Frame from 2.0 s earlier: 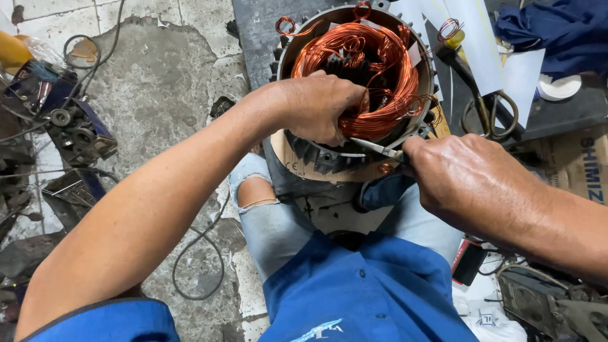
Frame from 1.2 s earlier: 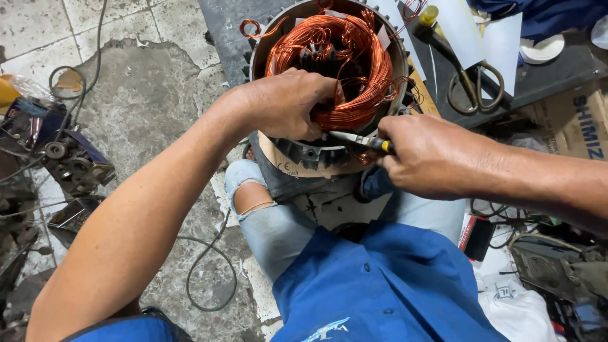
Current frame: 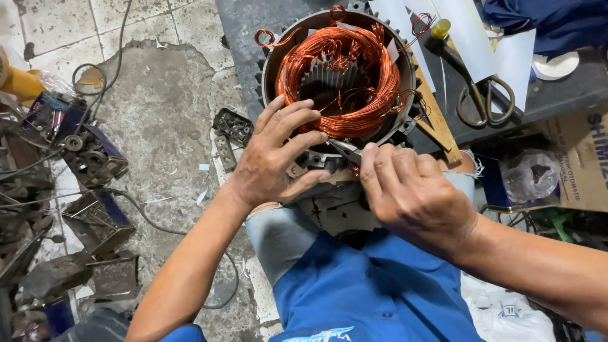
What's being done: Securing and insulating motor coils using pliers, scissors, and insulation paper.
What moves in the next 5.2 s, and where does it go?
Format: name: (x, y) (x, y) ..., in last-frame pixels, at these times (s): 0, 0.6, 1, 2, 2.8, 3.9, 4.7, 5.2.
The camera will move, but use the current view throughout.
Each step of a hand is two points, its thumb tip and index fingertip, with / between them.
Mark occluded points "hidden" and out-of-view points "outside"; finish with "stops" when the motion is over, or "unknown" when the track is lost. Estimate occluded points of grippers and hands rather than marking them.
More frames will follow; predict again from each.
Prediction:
motor stator with copper coils: (338, 85) (338, 83) (341, 82) (348, 77) (348, 80) (342, 82) (346, 80) (348, 79)
yellow-handled long-nose pliers: (357, 156) (355, 157) (359, 155) (385, 150) (381, 150) (375, 149) (370, 152) (379, 148)
left hand: (329, 172)/(325, 138) (337, 172)/(323, 137) (338, 173)/(327, 140) (344, 163)/(336, 139) (342, 161)/(336, 143) stops
right hand: (371, 166)/(374, 142) (381, 166)/(379, 151) (384, 167)/(376, 149) (464, 181)/(439, 179) (432, 174)/(429, 176) (418, 155)/(390, 141) (419, 174)/(395, 171) (401, 163)/(409, 170)

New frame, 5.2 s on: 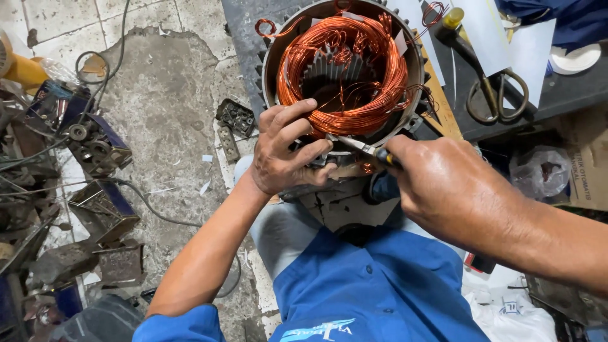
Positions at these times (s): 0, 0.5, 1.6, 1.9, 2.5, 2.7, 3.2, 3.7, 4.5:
yellow-handled long-nose pliers: (373, 151) (363, 154) (350, 133) (380, 134) (378, 147) (378, 149) (369, 151) (358, 146) (396, 116)
left hand: (333, 165)/(327, 146) (332, 164)/(323, 146) (335, 173)/(322, 146) (334, 172)/(324, 144) (331, 170)/(323, 142) (332, 170)/(323, 146) (331, 167)/(323, 146) (331, 171)/(302, 152) (319, 139)/(312, 136)
right hand: (396, 167)/(404, 174) (390, 181)/(366, 160) (377, 129)/(378, 121) (400, 149)/(409, 145) (385, 166)/(379, 163) (384, 168)/(381, 163) (382, 170)/(388, 169) (397, 147)/(376, 133) (425, 136)/(410, 115)

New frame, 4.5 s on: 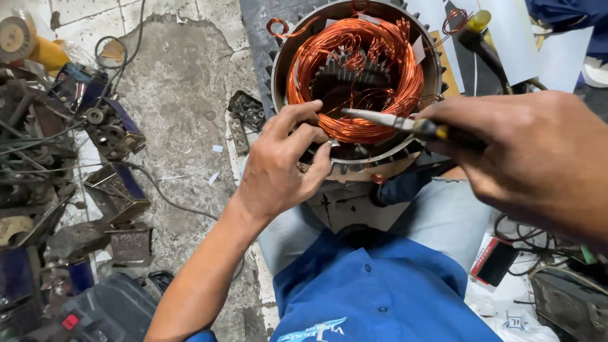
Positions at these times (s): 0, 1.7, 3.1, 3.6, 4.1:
motor stator with copper coils: (355, 82) (359, 128) (371, 80) stops
yellow-handled long-nose pliers: (410, 124) hidden (483, 106) stops
left hand: (327, 143)/(320, 140) (324, 144)/(330, 147) (318, 137)/(323, 151) (333, 133)/(329, 138) (322, 138)/(318, 148)
right hand: (439, 150)/(425, 126) (357, 146)/(363, 111) (358, 142)/(366, 120) stops

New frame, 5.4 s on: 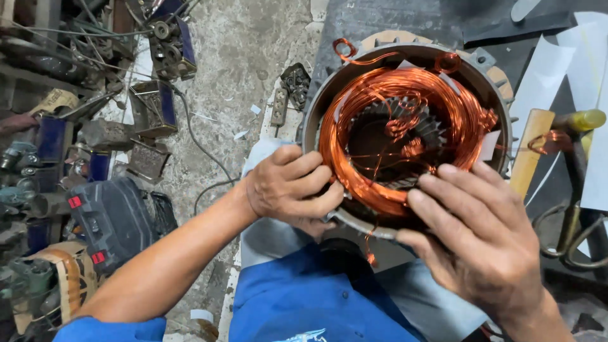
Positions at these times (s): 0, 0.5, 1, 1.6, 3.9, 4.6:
motor stator with copper coils: (407, 141) (408, 119) (416, 128) (397, 145) (378, 151) (380, 153)
thin bamboo stick: hidden hidden hidden hidden (536, 310) outside
left hand: (331, 227)/(337, 190) (322, 186)/(328, 185) (338, 203)/(334, 177) (328, 225)/(330, 191) (322, 227)/(321, 189) (321, 229)/(322, 197)

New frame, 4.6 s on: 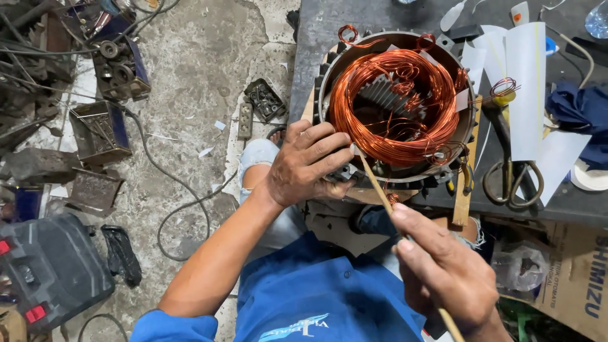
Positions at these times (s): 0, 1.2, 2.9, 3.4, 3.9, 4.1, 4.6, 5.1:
thin bamboo stick: (410, 247) (427, 212) (542, 202) (463, 180) (466, 119) stops
left hand: (354, 181)/(351, 152) (353, 182)/(351, 150) (351, 179)/(346, 150) (367, 155)/(350, 95) (338, 126)/(337, 111) (338, 133)/(340, 130) (357, 149)/(348, 150) (353, 146)/(352, 143)
right hand: (400, 255)/(400, 242) (414, 227)/(404, 206) (571, 196)/(556, 195) (470, 152)/(461, 153) (471, 141)/(477, 134) (466, 153)/(472, 147) (449, 182)/(453, 158) (483, 161)/(484, 153)

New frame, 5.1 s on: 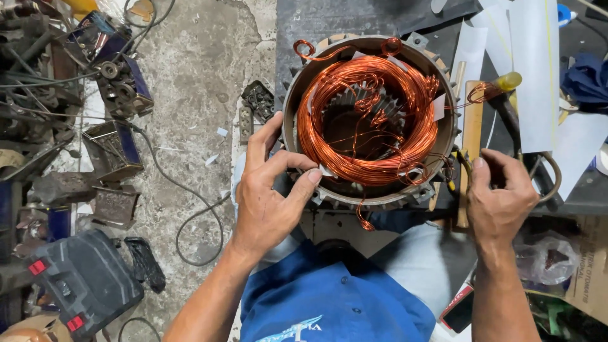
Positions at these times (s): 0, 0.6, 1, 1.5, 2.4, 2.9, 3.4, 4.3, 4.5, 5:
motor stator with copper coils: (369, 120) (375, 114) (365, 115) (350, 118) (369, 120) (372, 120) (378, 120) (370, 119) (365, 122) (362, 122)
yellow-handled long-nose pliers: (458, 157) (458, 157) (458, 157) (458, 155) (458, 154) (468, 138) stops
left hand: (316, 171)/(315, 168) (314, 162)/(312, 152) (302, 163)/(296, 132) (291, 163)/(282, 122) (299, 149)/(275, 115) (302, 148)/(280, 117) (314, 165)/(280, 121) (276, 121)/(277, 84) (271, 88)/(291, 61) (289, 29)/(297, 47)
right hand: (480, 162)/(482, 152) (449, 163)/(457, 155) (336, 189)/(348, 168) (328, 183)/(334, 146) (450, 176)/(465, 157) (447, 165)/(456, 145) (485, 81)/(440, 61) (456, 113)/(443, 80) (453, 161)/(451, 129) (410, 217)/(425, 188)

